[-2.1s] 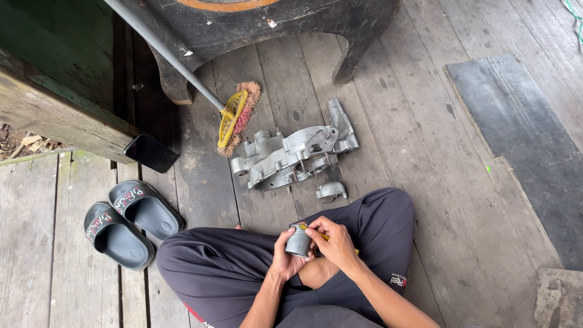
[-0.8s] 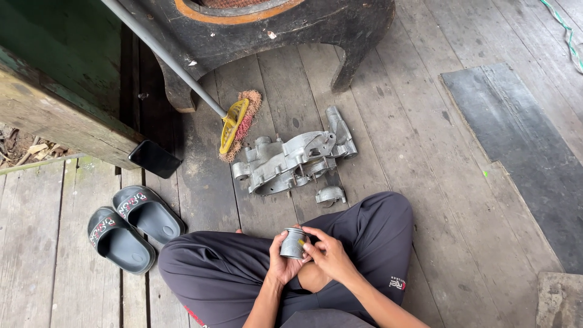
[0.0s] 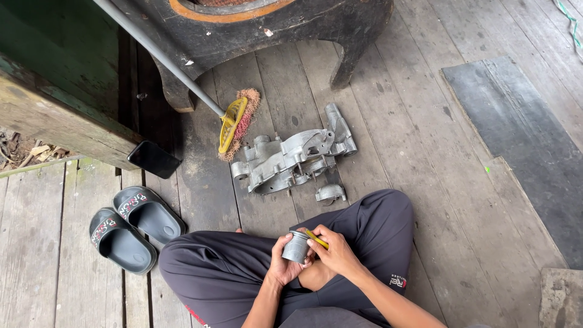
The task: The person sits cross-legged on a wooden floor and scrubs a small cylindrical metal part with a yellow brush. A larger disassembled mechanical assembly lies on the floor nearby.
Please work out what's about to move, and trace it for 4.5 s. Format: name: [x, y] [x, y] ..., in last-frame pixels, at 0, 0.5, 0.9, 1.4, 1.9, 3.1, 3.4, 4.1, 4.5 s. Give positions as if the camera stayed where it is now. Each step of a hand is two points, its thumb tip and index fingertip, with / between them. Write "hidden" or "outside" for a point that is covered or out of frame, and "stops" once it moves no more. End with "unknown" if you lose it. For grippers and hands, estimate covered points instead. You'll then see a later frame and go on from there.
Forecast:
gray metal piston: [297, 247] [298, 246] [301, 247] [299, 246] [299, 246] [294, 244] [294, 243] [297, 213] [295, 240]
small yellow brush: [321, 241] [312, 249] [330, 240] [321, 240] [316, 241] [304, 240] [304, 237] [305, 211] [303, 242]
left hand: [290, 235]/[305, 230] [291, 235]/[306, 229] [293, 235]/[309, 231] [291, 233]/[307, 231] [292, 233]/[308, 232] [287, 231]/[305, 234] [287, 230]/[305, 233] [289, 198]/[307, 200] [286, 224]/[307, 225]
right hand: [310, 243]/[311, 239] [313, 246]/[303, 231] [319, 234]/[318, 228] [314, 240]/[311, 229] [315, 243]/[310, 236] [309, 242]/[309, 233] [307, 240]/[308, 230] [307, 211]/[307, 201] [306, 241]/[306, 230]

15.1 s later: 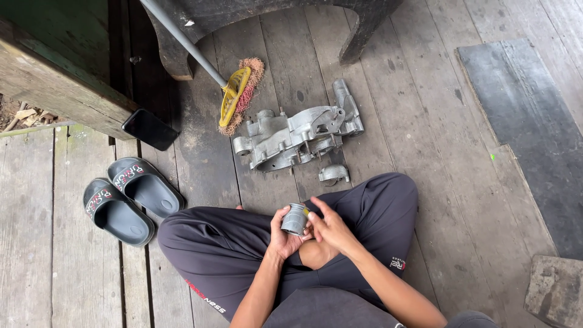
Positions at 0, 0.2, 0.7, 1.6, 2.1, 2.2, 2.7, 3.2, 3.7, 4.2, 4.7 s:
right hand: [311, 217]/[310, 199] [313, 214]/[312, 199] [311, 214]/[313, 197] [309, 218]/[308, 217] [308, 222]/[308, 221] [311, 213]/[313, 214] [314, 213]/[315, 213] [312, 214]/[313, 214] [311, 215]/[312, 214] [311, 219]/[311, 218] [310, 224]/[310, 223]

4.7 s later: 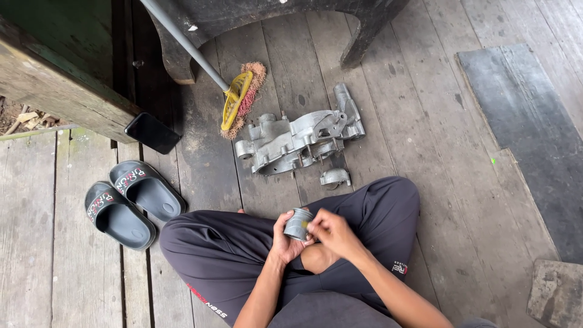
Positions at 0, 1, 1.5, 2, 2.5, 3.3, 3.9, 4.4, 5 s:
small yellow brush: [308, 226] [304, 235] [307, 238] [306, 239] [322, 239] [312, 223] [305, 237] [303, 238] [313, 222]
right hand: [309, 228]/[310, 227] [307, 236]/[310, 236] [311, 240]/[313, 238] [309, 241]/[311, 238] [310, 240]/[312, 237] [313, 226]/[313, 225] [306, 238]/[309, 236] [306, 240]/[309, 238] [314, 224]/[316, 225]

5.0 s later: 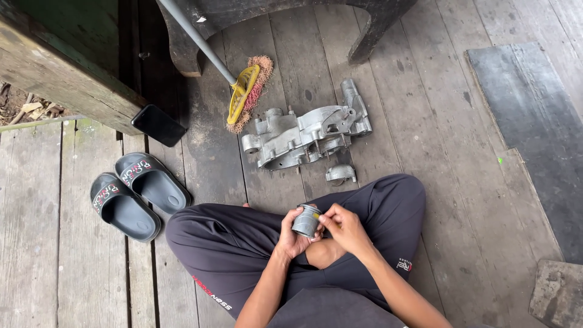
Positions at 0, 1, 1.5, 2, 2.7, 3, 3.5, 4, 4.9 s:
gray metal piston: [306, 220] [306, 221] [305, 222] [301, 220] [304, 230] [306, 230] [307, 235] stops
small yellow brush: [319, 218] [335, 226] [336, 225] [315, 217] [318, 223] [316, 232] [323, 231] [325, 220] [323, 224]
left hand: [299, 205]/[315, 204] [299, 205]/[314, 204] [298, 206]/[314, 205] [295, 206]/[310, 205] [297, 214]/[311, 212] [298, 214]/[313, 215] [301, 219]/[316, 216] [303, 227]/[312, 215] [321, 241]/[316, 220]
right hand: [320, 220]/[322, 221] [322, 221]/[325, 220] [322, 220]/[324, 219] [317, 220]/[319, 220] [321, 226]/[325, 226] [316, 234]/[319, 233] [326, 233]/[327, 233] [329, 221]/[330, 225] [327, 224]/[328, 228]

